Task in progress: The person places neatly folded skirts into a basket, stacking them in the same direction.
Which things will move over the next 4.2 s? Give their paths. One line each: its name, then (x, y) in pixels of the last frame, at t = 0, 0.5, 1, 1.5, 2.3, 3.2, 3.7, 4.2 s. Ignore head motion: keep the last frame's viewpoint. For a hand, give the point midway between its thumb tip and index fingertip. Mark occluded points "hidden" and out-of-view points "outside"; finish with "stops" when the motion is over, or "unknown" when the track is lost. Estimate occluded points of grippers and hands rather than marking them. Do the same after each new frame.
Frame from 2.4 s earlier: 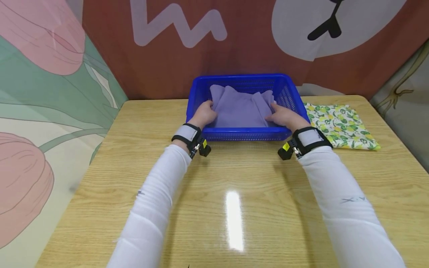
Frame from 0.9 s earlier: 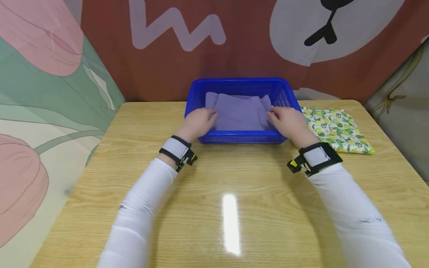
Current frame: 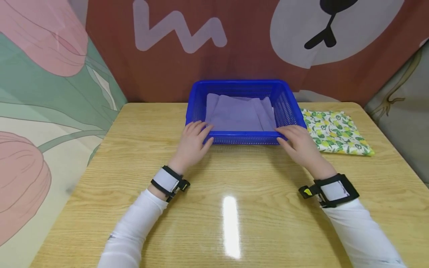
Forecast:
left hand: (214, 131) (208, 138) (208, 145) (211, 163) (211, 171) (212, 171) unknown
right hand: (279, 134) (285, 143) (290, 155) (285, 168) (285, 173) (309, 142) (319, 134) (313, 139)

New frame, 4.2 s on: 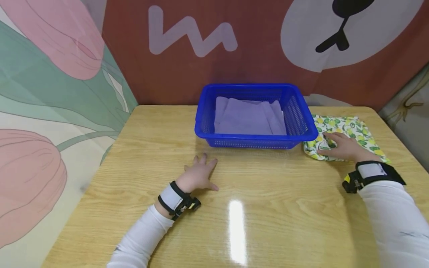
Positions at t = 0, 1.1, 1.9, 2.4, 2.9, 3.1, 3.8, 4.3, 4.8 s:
folded lemon-print skirt: (343, 138) (344, 152) (344, 163) (340, 175) (333, 186) (328, 188) (305, 186) (292, 184) (279, 183)
right hand: (324, 143) (326, 153) (325, 167) (321, 178) (311, 190) (306, 193) (284, 192) (271, 191) (259, 190)

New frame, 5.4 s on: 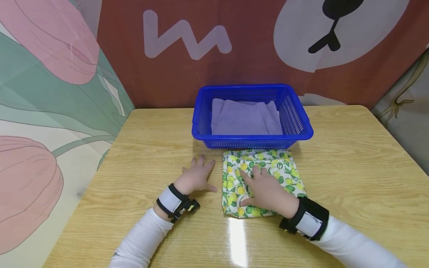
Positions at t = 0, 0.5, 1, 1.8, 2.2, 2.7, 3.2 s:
right hand: (241, 188) (234, 188) (233, 186) (279, 167) (293, 164) unknown

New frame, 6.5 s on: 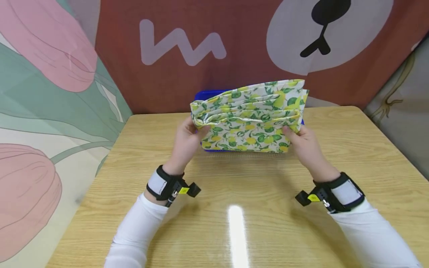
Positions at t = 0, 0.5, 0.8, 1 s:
folded lemon-print skirt: (249, 119) (252, 107) stops
left hand: (213, 121) (216, 110) (219, 111) (221, 106)
right hand: (282, 123) (282, 105) (281, 110) (279, 108)

